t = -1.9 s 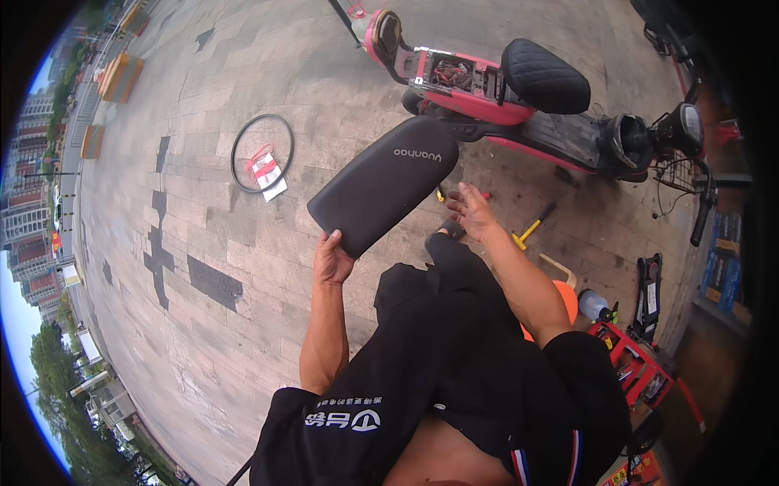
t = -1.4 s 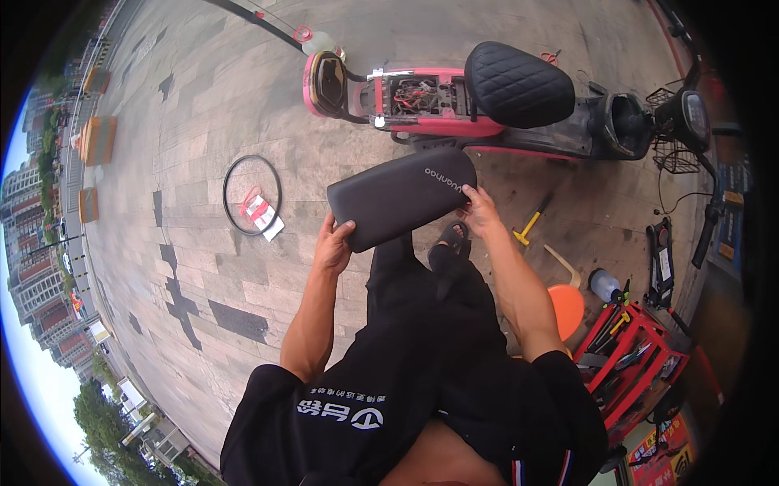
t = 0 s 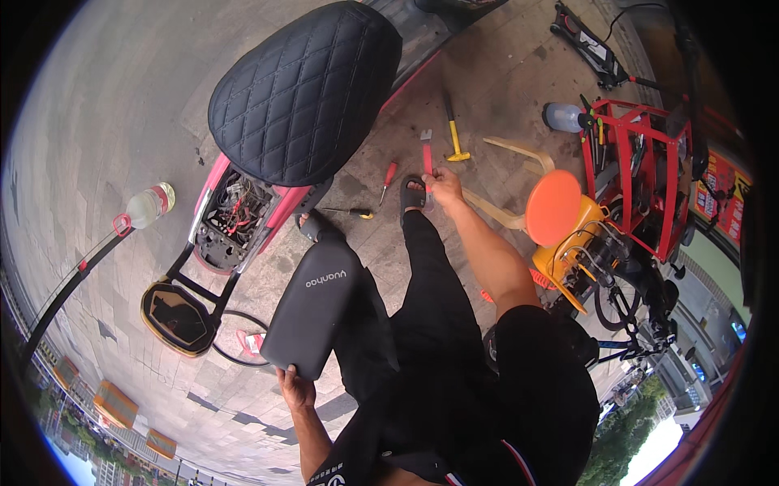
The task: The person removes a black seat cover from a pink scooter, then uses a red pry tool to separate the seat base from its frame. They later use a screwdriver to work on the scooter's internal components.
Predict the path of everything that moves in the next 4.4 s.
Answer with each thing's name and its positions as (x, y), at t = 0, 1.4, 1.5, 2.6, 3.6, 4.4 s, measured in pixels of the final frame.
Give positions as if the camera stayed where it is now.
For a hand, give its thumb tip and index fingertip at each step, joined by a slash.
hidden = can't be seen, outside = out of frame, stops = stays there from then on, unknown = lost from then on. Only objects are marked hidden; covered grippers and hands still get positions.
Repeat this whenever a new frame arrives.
red pry tool: (427, 158) hidden hidden hidden hidden (327, 296)
black quilted scooter saddle: (304, 92) (304, 92) (304, 92) hidden (338, 114) (208, 163)
left hand: (292, 367)/(280, 351) (401, 145)/(394, 144) (399, 165)/(392, 162) (170, 381)/(167, 342) (164, 364)/(162, 315) (186, 341)/(194, 288)
right hand: (422, 175)/(425, 175) (491, 220)/(489, 218) (486, 219)/(484, 217) (197, 315)/(195, 301) (422, 46)/(426, 41) (331, 312)/(326, 302)

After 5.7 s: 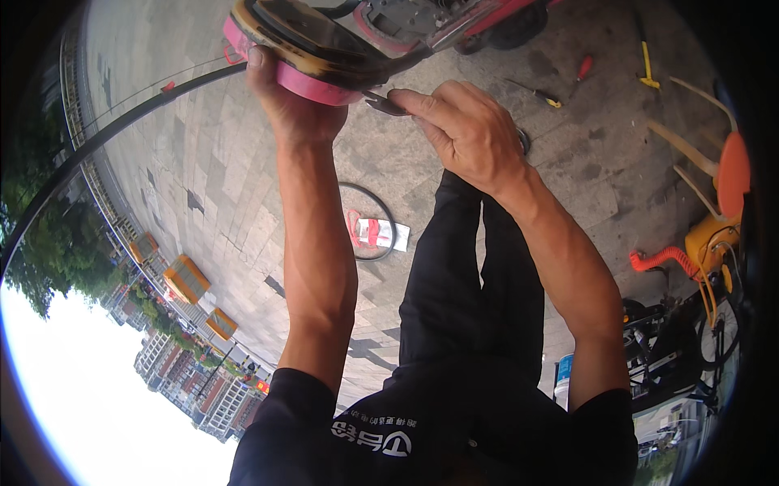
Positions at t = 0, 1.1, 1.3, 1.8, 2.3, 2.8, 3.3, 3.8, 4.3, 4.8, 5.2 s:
red pry tool: (392, 107) (390, 108) (391, 105) (383, 101) (390, 111) (385, 107) (355, 112) (362, 107) (386, 120) (390, 112) (400, 110)
left hand: (240, 54)/(302, 6) (250, 61)/(310, 13) (247, 69)/(308, 16) (253, 66)/(310, 16) (285, 74)/(324, 30) (291, 80)/(329, 37) (305, 78)/(332, 41) (302, 77)/(335, 41) (309, 85)/(342, 45) (316, 89)/(339, 47) (314, 93)/(344, 48)
right hand: (424, 119)/(401, 98) (422, 118)/(398, 98) (423, 111)/(397, 91) (410, 97)/(392, 83) (411, 113)/(389, 94) (407, 105)/(406, 95) (417, 131)/(397, 94) (418, 149)/(385, 93) (425, 145)/(384, 91) (422, 123)/(387, 79) (412, 117)/(379, 77)

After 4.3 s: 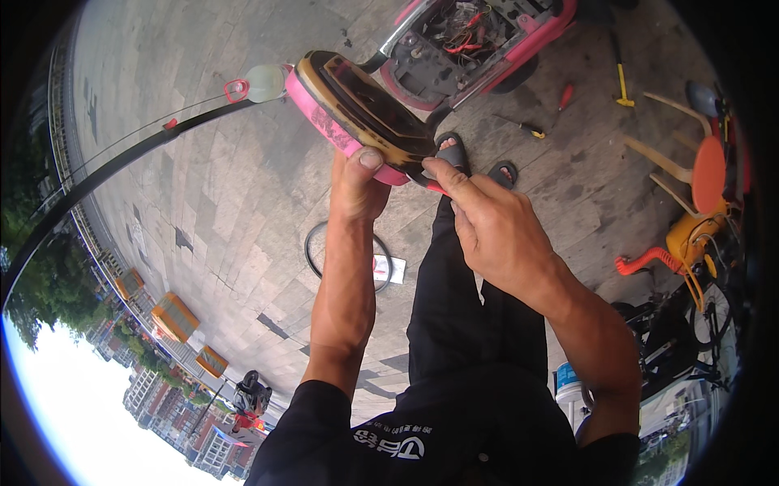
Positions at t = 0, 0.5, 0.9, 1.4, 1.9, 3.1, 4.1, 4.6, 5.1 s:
red pry tool: (436, 187) (437, 179) (448, 178) (427, 179) (427, 179) (436, 179) (441, 176) (428, 168) (428, 189)
left hand: (368, 152)/(382, 106) (377, 156)/(378, 107) (378, 162)/(383, 109) (381, 157)/(389, 111) (398, 148)/(364, 96) (395, 153)/(366, 99) (388, 159)/(375, 105) (369, 136)/(375, 95) (357, 132)/(370, 91)
right hand: (466, 208)/(436, 162) (463, 189)/(434, 149) (457, 185)/(430, 148) (457, 179)/(456, 166) (440, 241)/(441, 178) (453, 190)/(449, 172) (448, 178)/(457, 167) (466, 180)/(473, 175) (468, 252)/(449, 187)

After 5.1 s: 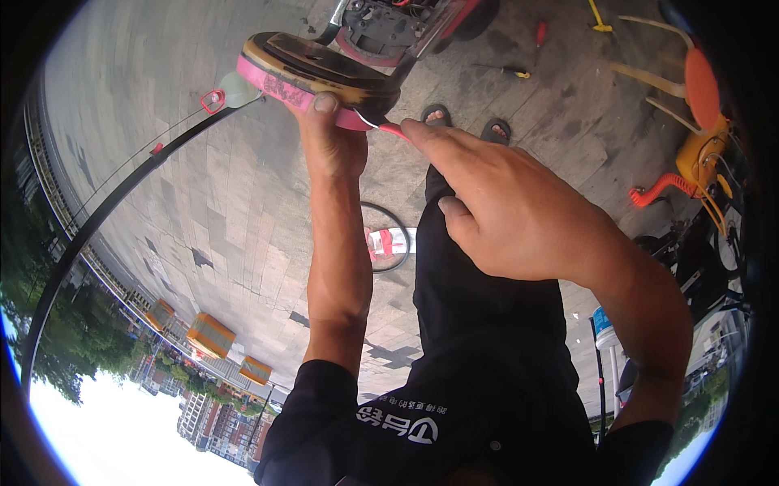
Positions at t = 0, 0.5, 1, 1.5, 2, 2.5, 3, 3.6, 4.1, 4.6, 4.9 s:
red pry tool: (392, 129) (420, 144) (446, 143) (459, 131) (476, 120) (418, 132) (442, 147) (490, 108) (392, 39) (385, 42) (384, 39)
left hand: (317, 99)/(326, 60) (291, 100)/(315, 47) (278, 103)/(318, 44) (304, 95)/(311, 59) (312, 96)/(309, 68) (319, 106)/(331, 72) (318, 115)/(330, 79) (306, 125)/(325, 79) (230, 110)/(261, 69) (229, 124)/(260, 73) (231, 136)/(262, 82)
right hand: (452, 185)/(413, 122) (469, 208)/(428, 129) (503, 204)/(459, 132) (510, 179)/(482, 120) (522, 147)/(493, 114) (491, 154)/(454, 117) (540, 176)/(497, 139) (480, 123)/(484, 125) (401, 49)/(408, 39) stops

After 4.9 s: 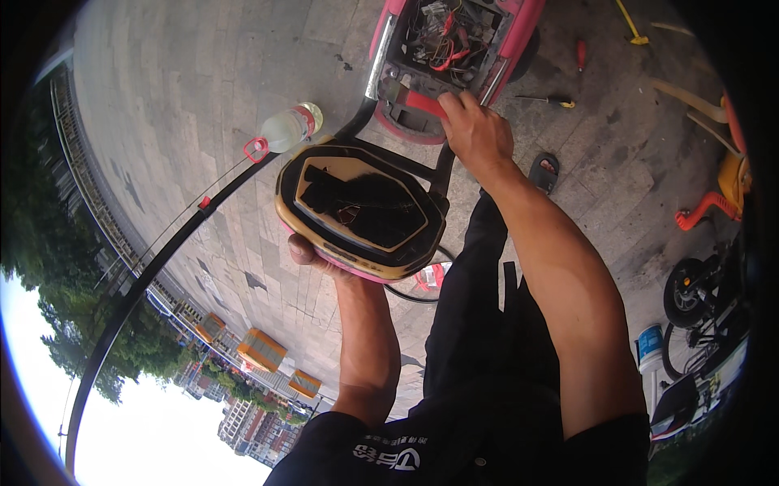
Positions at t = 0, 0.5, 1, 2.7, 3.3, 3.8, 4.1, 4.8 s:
red pry tool: (425, 103) (434, 105) (467, 151) (469, 205) (474, 208) (487, 218) (484, 231) (485, 186)
left hand: (279, 245)/(302, 177) (282, 244)/(309, 176) (281, 249)/(313, 174) (275, 224)/(318, 166) (268, 218)/(321, 168) (262, 237)/(318, 178) (252, 238)/(313, 177) (280, 231)/(315, 177)
right hand: (445, 116)/(448, 106) (452, 120)/(451, 101) (449, 168)/(449, 162) (457, 222)/(441, 203) (457, 218)/(445, 206) (458, 232)/(457, 216) (447, 246)/(456, 222) (432, 234)/(449, 172)

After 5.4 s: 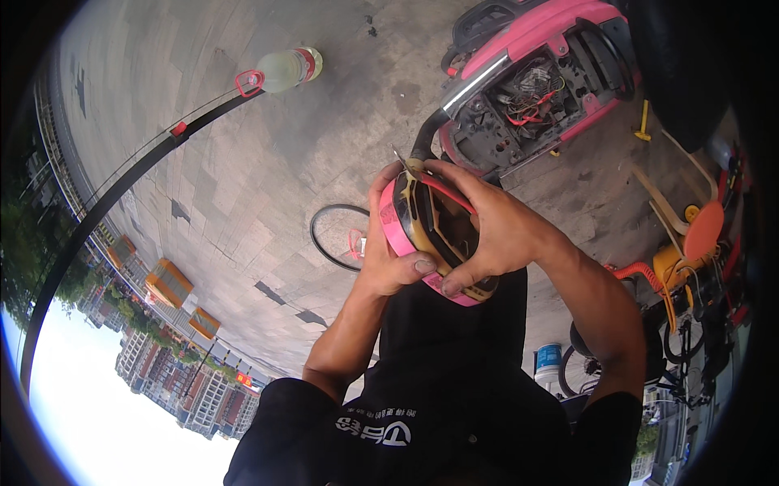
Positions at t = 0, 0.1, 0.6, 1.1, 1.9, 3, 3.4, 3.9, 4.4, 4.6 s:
red pry tool: (446, 191) (450, 188) (446, 179) (454, 178) (469, 183) (572, 239) (560, 286) (546, 330) (529, 303) (531, 297)
left hand: (433, 263)/(396, 164) (436, 263)/(395, 162) (433, 263)/(397, 169) (443, 272)/(412, 166) (461, 271)/(416, 162) (385, 211)/(410, 148) (389, 169)/(422, 160) (402, 204)/(417, 198) (389, 218)/(403, 211) (389, 219)/(402, 212)
right hand: (449, 288)/(434, 160) (452, 288)/(436, 161) (453, 281)/(433, 155) (457, 257)/(442, 149) (472, 281)/(457, 166) (535, 252)/(554, 214) (541, 295)/(554, 265) (520, 356)/(536, 316) (522, 332)/(519, 295) (523, 325)/(519, 288)

